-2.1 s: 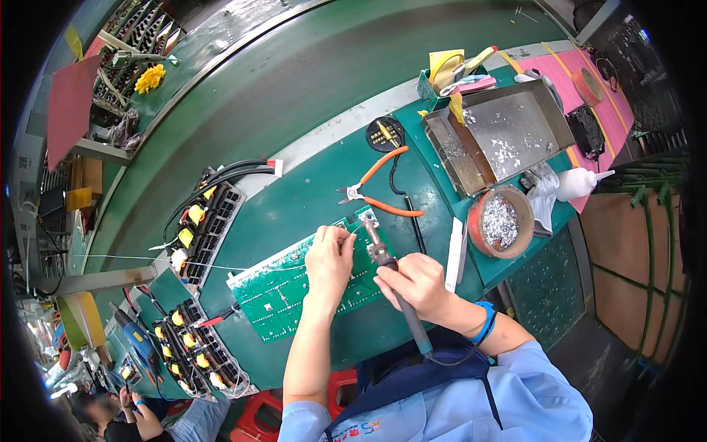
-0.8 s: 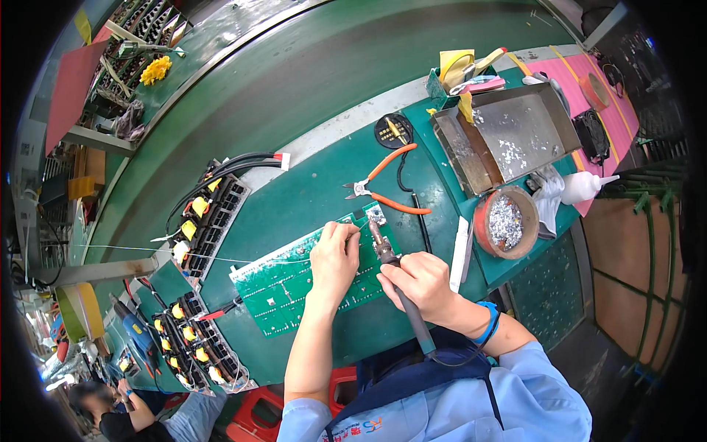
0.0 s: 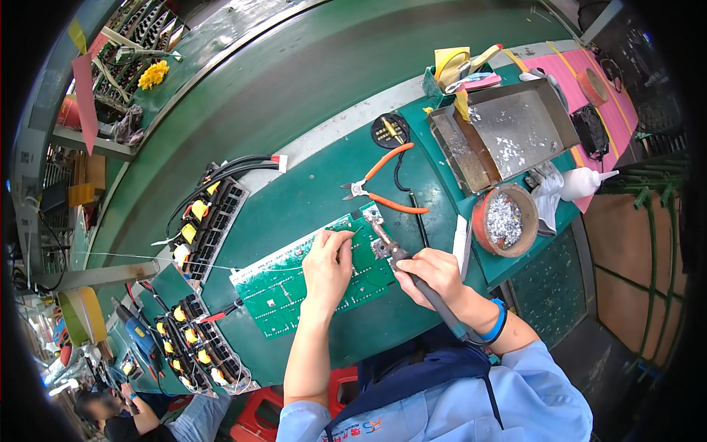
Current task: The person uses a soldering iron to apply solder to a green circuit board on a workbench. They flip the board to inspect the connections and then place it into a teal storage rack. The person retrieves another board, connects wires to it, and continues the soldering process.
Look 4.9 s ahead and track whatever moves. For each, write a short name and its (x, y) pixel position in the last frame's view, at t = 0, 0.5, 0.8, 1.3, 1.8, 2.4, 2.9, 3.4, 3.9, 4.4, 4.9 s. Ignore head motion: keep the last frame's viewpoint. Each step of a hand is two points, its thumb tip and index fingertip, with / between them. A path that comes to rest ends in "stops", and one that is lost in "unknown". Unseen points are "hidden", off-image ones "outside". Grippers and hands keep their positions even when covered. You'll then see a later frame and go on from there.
soldering iron: (411, 275) (442, 231) (437, 230) (434, 238) (425, 258) (432, 272) (550, 190) (528, 171) stops
thin solder wire: (226, 267) (222, 271) (208, 291) (169, 333) (225, 335) stops
left hand: (348, 242)/(350, 237) (342, 248)/(341, 245) (354, 314)/(352, 310) (323, 387)/(320, 382) (291, 261)/(286, 247) (301, 249)/(298, 239) (302, 242)/(299, 236) (250, 281)/(236, 269) (251, 298)/(255, 289) (250, 313)/(258, 304) (250, 322)/(269, 302)
right hand: (399, 272)/(403, 265) (430, 232)/(430, 223) (422, 228)/(420, 222) (420, 243)/(421, 233) (412, 259)/(416, 251) (415, 269)/(419, 261) (564, 205)/(556, 190) (552, 185)/(536, 175) (381, 331)/(370, 327) (366, 296)/(351, 278) (365, 290)/(347, 278)

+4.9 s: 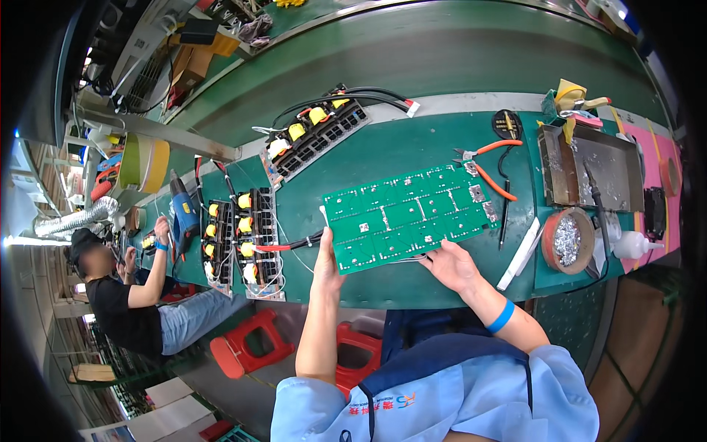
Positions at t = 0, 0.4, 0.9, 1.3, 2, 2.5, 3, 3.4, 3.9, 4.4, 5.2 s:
green circuit board with yellow transformers: (407, 217) (406, 224) (413, 216) (425, 212) (440, 213) (455, 203) (459, 209) (449, 220) (445, 227) (427, 225) (406, 228)
left hand: (324, 227)/(346, 220) (351, 233)/(360, 224) (329, 239)/(348, 224) (334, 235)/(355, 217) (348, 240)/(370, 224) (381, 277)/(379, 234) (331, 268)/(368, 236) (340, 260)/(370, 232) (360, 271)/(381, 241) (346, 275)/(363, 240) (331, 303)/(344, 255)
right hand: (443, 241)/(430, 226) (445, 244)/(429, 226) (466, 257)/(458, 217) (481, 255)/(470, 210) (492, 239)/(482, 197) (501, 243)/(496, 195) (504, 246)/(495, 200) (492, 261)/(489, 208) (498, 256)/(488, 211) (516, 232)/(494, 199) (504, 205)/(495, 187)

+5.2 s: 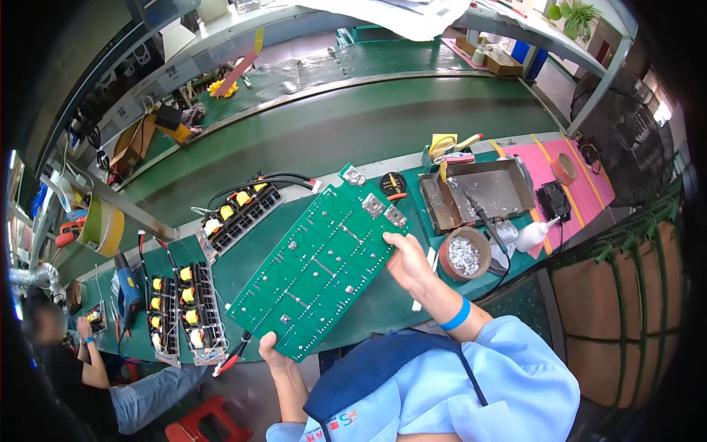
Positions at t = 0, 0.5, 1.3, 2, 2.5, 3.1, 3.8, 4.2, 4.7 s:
green circuit board with yellow transformers: (315, 263) (311, 264) (322, 259) (339, 255) (353, 246) (374, 259) (357, 267) (328, 268) (338, 261)
left hand: (270, 336)/(275, 301) (257, 327)/(263, 298) (267, 318)/(275, 291) (295, 309)/(302, 282) (310, 294)/(318, 271) (231, 270)/(241, 266) (365, 289)/(381, 287) (312, 287)/(317, 268) (318, 278)/(309, 229)
right hand: (386, 235)/(377, 225) (399, 255)/(373, 224) (377, 255)/(353, 235) (411, 220)/(368, 215) (419, 210)/(382, 204) (432, 228)/(402, 224) (403, 233)/(368, 239) (406, 238)/(377, 239) (403, 280)/(374, 263)

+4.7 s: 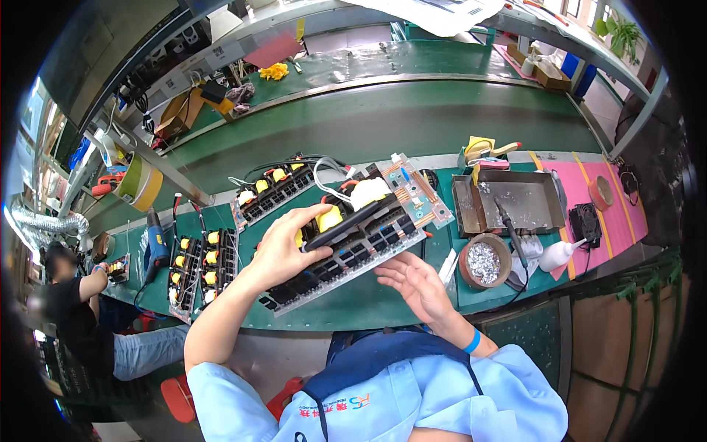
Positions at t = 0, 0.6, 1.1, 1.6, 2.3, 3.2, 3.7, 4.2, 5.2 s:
green circuit board with yellow transformers: (351, 240) (340, 280) (342, 290) (338, 288) stops
left hand: (330, 253)/(329, 206) (335, 281)/(342, 252) (329, 285)/(336, 257) (296, 329)/(289, 301) (298, 325)/(279, 292) (293, 323)/(284, 301) (293, 320)/(285, 292) (293, 324)/(288, 296) (279, 313)/(272, 289)
right hand: (410, 269)/(388, 250) (401, 288)/(404, 267) (400, 291)/(404, 270) (398, 283)/(408, 252) (403, 280)/(410, 248) (394, 280)/(405, 248) unknown

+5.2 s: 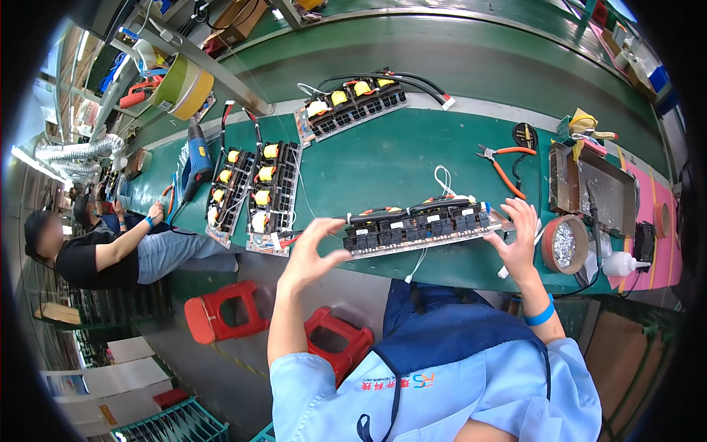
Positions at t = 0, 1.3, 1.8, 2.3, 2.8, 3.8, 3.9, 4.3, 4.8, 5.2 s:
green circuit board with yellow transformers: (420, 228) (427, 247) stops
circuit board with yellow transformers and black cables: (350, 107) (350, 107) (350, 107) (350, 107) (352, 108) (335, 103) (319, 124) (234, 210) (233, 204) (230, 209)
left hand: (348, 254)/(344, 224) (397, 275)/(405, 240) (319, 242)/(310, 225) (355, 131)/(347, 115) (354, 112)/(352, 89) (338, 114)/(331, 78) (321, 136)/(307, 95) (234, 210)/(206, 196) (233, 200)/(210, 207) (228, 199)/(205, 201)
right hand: (485, 237)/(505, 206) (502, 254)/(509, 243) (467, 229)/(470, 212) (451, 259)/(453, 242) (456, 261)/(457, 247) (448, 262)/(449, 249) stops

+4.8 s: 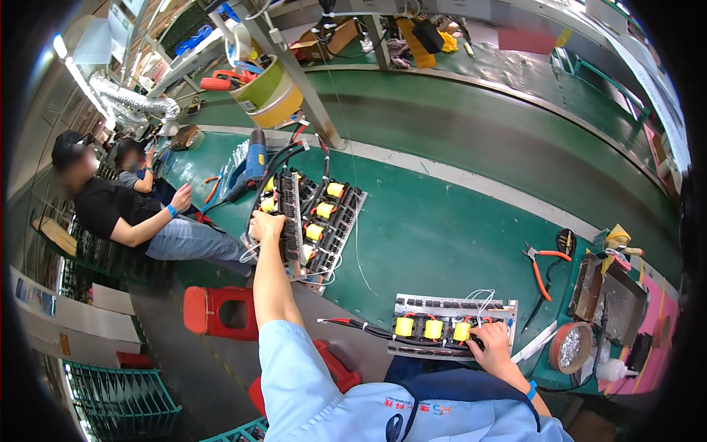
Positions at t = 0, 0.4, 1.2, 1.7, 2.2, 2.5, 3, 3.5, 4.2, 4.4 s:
green circuit board with yellow transformers: (451, 327) (451, 327) (457, 325) (450, 325) (429, 354) (352, 387) (271, 439) outside outside outside
left hand: (282, 218)/(257, 216) (278, 216)/(254, 207) (467, 334)/(480, 312) (429, 342)/(461, 318) (407, 384)/(425, 368) (371, 413)/(340, 403) outside outside outside outside
right hand: (469, 344)/(474, 334) (472, 341)/(473, 335) (472, 353)/(475, 340) (474, 342)/(473, 322) (457, 373)/(433, 369) (365, 416)/(349, 410) outside outside outside outside

